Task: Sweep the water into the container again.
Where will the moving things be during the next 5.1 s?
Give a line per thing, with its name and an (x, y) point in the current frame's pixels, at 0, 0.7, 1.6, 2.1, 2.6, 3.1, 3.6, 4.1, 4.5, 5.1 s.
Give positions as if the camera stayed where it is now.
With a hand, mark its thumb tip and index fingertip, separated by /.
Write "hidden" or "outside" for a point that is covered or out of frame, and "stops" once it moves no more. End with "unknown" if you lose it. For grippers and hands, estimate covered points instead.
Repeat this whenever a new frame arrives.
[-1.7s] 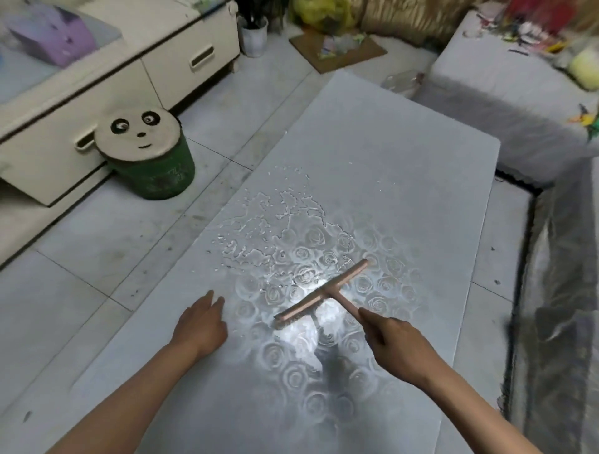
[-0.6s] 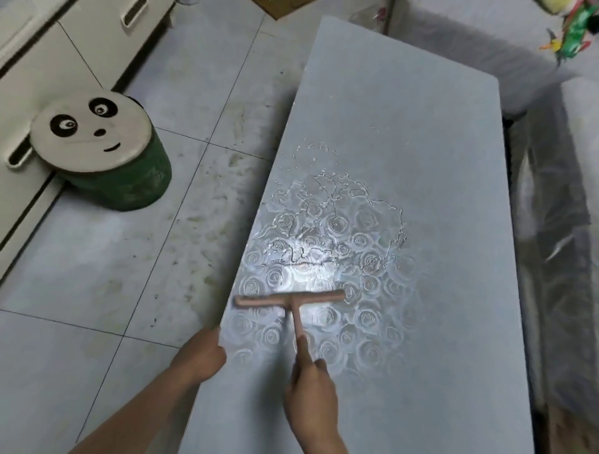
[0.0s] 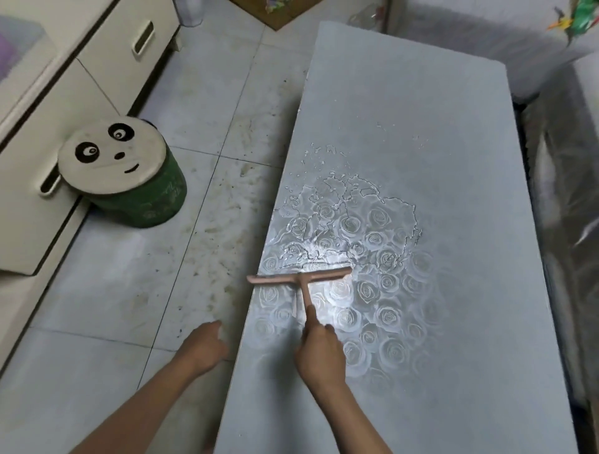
pink squeegee with grey grip: (305, 287) (218, 203) (124, 5) outside outside outside (106, 20) (265, 145) (362, 265) (381, 273)
purple rectangular container with debris: (5, 54) (5, 54) (5, 54) (5, 54) outside outside (25, 45) (158, 121) (217, 162) (236, 184)
left hand: (218, 337)/(216, 313) (156, 236)/(173, 217) (89, 105)/(107, 108) outside outside outside outside (152, 142)/(150, 137) (219, 186)/(223, 182) (242, 212)/(240, 209)
right hand: (311, 334)/(310, 292) (227, 243)/(224, 229) (144, 33)/(145, 34) outside outside outside (110, 45)/(117, 30) (271, 173)/(277, 179) (386, 300)/(389, 307) (404, 313)/(402, 314)

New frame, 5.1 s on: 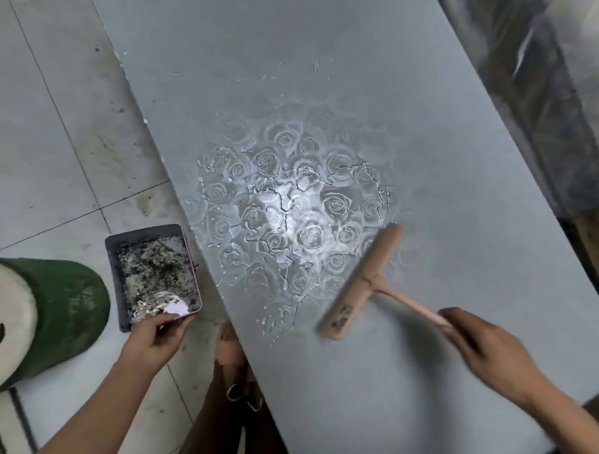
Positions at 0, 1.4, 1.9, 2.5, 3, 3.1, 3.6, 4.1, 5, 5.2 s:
pink squeegee with grey grip: (386, 288) (366, 193) (355, 178) (439, 212) (384, 195) (417, 195) (380, 222) (308, 221) (268, 220) (248, 216)
purple rectangular container with debris: (153, 277) hidden hidden (155, 218) (154, 221) (154, 223) (159, 228) (164, 237) stops
right hand: (441, 334)/(435, 329) (422, 181)/(417, 178) (409, 166)/(403, 165) (501, 226)/(497, 228) (441, 198)/(435, 196) (475, 200)/(470, 199) (439, 233)/(433, 230) (362, 229)/(358, 223) (318, 212)/(312, 206) (300, 210)/(292, 203)

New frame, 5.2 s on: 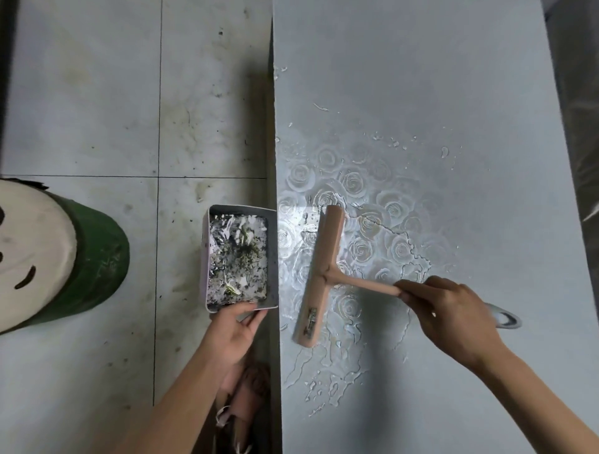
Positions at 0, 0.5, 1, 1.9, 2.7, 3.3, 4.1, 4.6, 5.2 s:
pink squeegee with grey grip: (343, 278) (352, 288) (341, 279) (300, 270) (425, 330) (395, 281) (380, 242) (376, 243) (345, 232)
purple rectangular container with debris: (240, 258) (240, 263) (240, 269) (237, 266) (240, 257) (239, 247) (236, 237) stops
left hand: (258, 308)/(252, 298) (259, 314)/(263, 306) (261, 319)/(261, 307) (257, 317)/(258, 310) (255, 308)/(255, 298) (255, 297)/(260, 286) (258, 287)/(255, 273) (256, 287)/(251, 273) (257, 288)/(256, 274)
right hand: (406, 300)/(399, 289) (417, 314)/(410, 304) (408, 308)/(401, 296) (354, 276)/(350, 274) (479, 379)/(470, 375) (451, 305)/(433, 289) (435, 239)/(416, 229) (429, 243)/(412, 232) (395, 228)/(377, 221)

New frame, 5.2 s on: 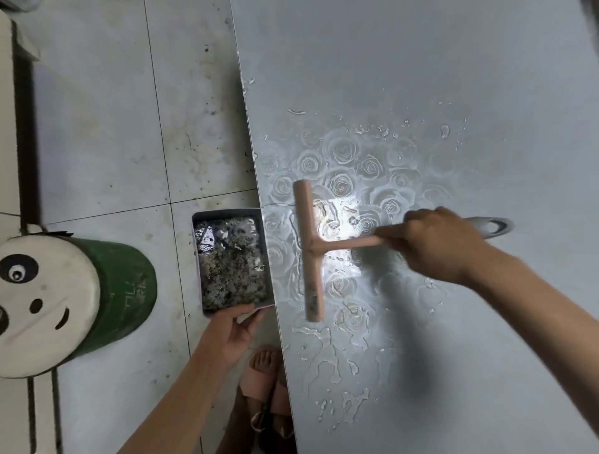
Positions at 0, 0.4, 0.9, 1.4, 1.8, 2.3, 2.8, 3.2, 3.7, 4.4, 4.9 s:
pink squeegee with grey grip: (330, 245) (348, 254) (330, 250) (303, 254) (311, 263) (300, 262) (319, 256) (293, 249) (293, 242) (315, 270) (322, 267)
left hand: (256, 309)/(257, 293) (257, 308)/(257, 294) (258, 308)/(259, 296) (258, 309)/(255, 300) (256, 309)/(252, 303) (257, 309)/(252, 303) (257, 308)/(252, 303) (255, 307)/(248, 305) (250, 314)/(249, 304) (250, 313)/(245, 306) (257, 310)/(253, 293)
right hand: (383, 235)/(365, 228) (405, 244)/(387, 241) (387, 247)/(371, 238) (355, 243)/(340, 235) (365, 253)/(350, 248) (345, 250)/(336, 243) (370, 246)/(363, 244) (350, 244)/(342, 237) (357, 253)/(349, 245) (375, 290)/(357, 271) (388, 281)/(367, 265)

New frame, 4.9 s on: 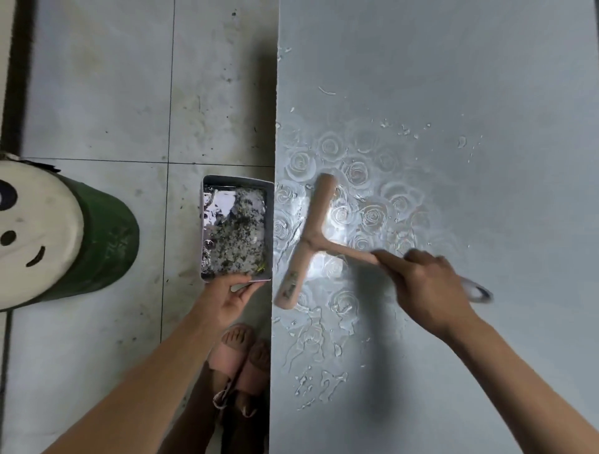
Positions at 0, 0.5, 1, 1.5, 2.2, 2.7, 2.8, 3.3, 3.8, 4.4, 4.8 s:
pink squeegee with grey grip: (328, 246) (321, 236) (312, 231) (384, 228) (372, 403) (355, 439) (348, 389) (388, 402) (410, 357) (374, 294) (368, 296)
purple rectangular container with debris: (237, 229) (236, 230) (236, 225) (207, 224) (193, 271) (228, 291) (226, 287) (206, 259) (216, 250) (232, 223) (236, 223)
left hand: (252, 280)/(250, 263) (253, 280)/(254, 267) (253, 274)/(253, 264) (223, 279)/(223, 268) (202, 355)/(205, 338) (210, 380)/(218, 361) (207, 373)/(212, 358) (199, 331)/(208, 318) (224, 305)/(233, 292) (246, 273)/(247, 252) (247, 277)/(248, 257)
right hand: (391, 269)/(373, 251) (385, 255)/(364, 236) (370, 240)/(350, 221) (400, 313)/(390, 279) outside/(393, 443) outside outside/(365, 428) outside/(409, 441) (456, 441)/(449, 398) (421, 364)/(410, 324) (426, 373)/(408, 321)

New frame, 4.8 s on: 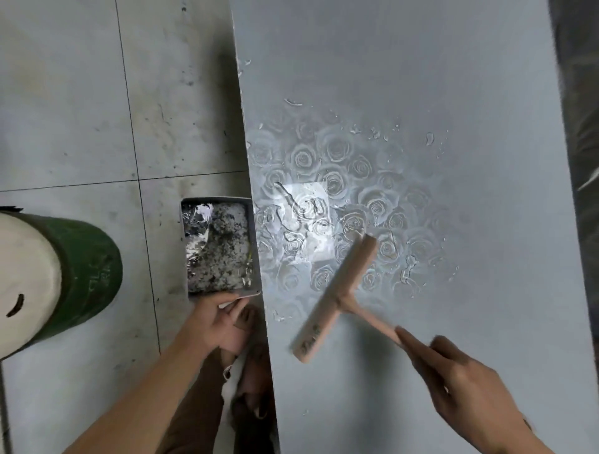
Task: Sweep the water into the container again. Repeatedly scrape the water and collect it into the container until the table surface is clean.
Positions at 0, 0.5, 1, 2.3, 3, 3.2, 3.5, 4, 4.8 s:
pink squeegee with grey grip: (356, 308) (349, 253) (336, 227) (303, 225) (291, 222) (275, 238) (166, 247) outside hidden
purple rectangular container with debris: (220, 247) (219, 247) (220, 245) (219, 241) (207, 243) (179, 251) (51, 290) outside outside
left hand: (239, 299)/(237, 279) (243, 299)/(239, 292) (245, 297)/(236, 288) (245, 289)/(239, 279) (231, 294)/(231, 276) (205, 311)/(210, 294) (88, 364)/(73, 354) outside outside
right hand: (414, 374)/(395, 330) (417, 282)/(393, 257) (407, 237)/(381, 218) (378, 239)/(349, 220) (351, 267)/(332, 240) (336, 288)/(320, 258) (260, 326)/(237, 277) outside unknown

